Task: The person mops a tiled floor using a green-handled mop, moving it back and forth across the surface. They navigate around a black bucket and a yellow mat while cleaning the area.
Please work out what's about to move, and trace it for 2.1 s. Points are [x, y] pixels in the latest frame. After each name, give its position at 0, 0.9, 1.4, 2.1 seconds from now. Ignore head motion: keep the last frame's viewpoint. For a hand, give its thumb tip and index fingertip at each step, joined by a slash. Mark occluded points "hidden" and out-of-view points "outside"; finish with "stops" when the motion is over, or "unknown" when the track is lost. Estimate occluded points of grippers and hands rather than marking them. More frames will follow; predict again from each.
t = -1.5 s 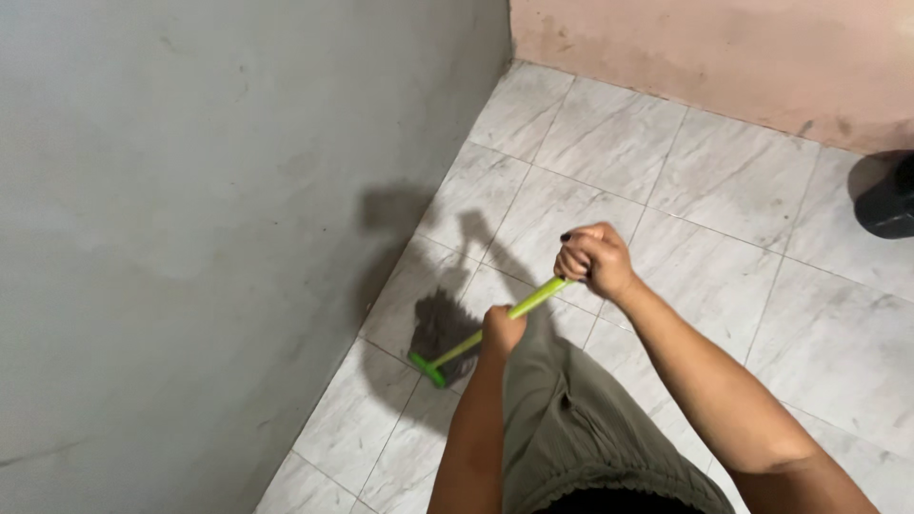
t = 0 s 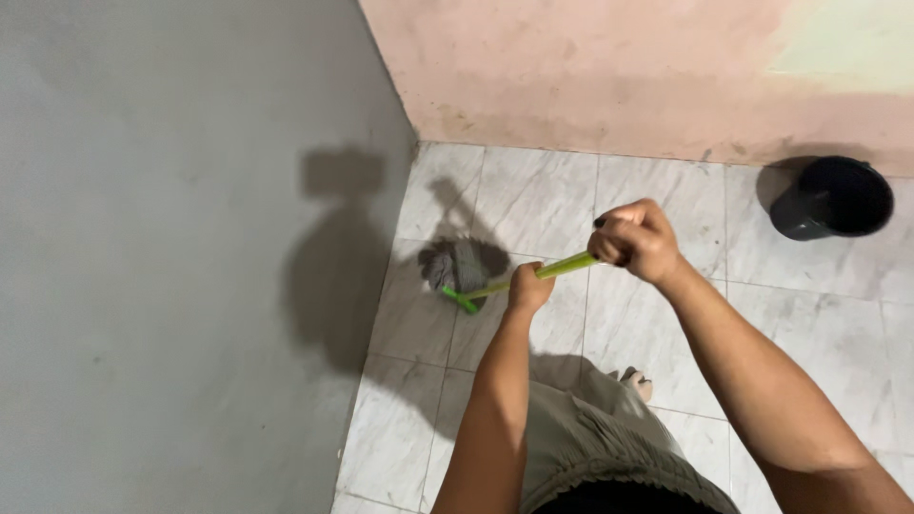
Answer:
green-handled mop: [500, 287] [528, 276] [628, 232] [477, 353]
left hand: [551, 269]/[547, 277] [568, 268]/[563, 274] [657, 250]/[649, 255] [526, 322]/[522, 328]
right hand: [610, 226]/[637, 246] [648, 208]/[669, 227] [735, 223]/[751, 248] [575, 261]/[598, 283]

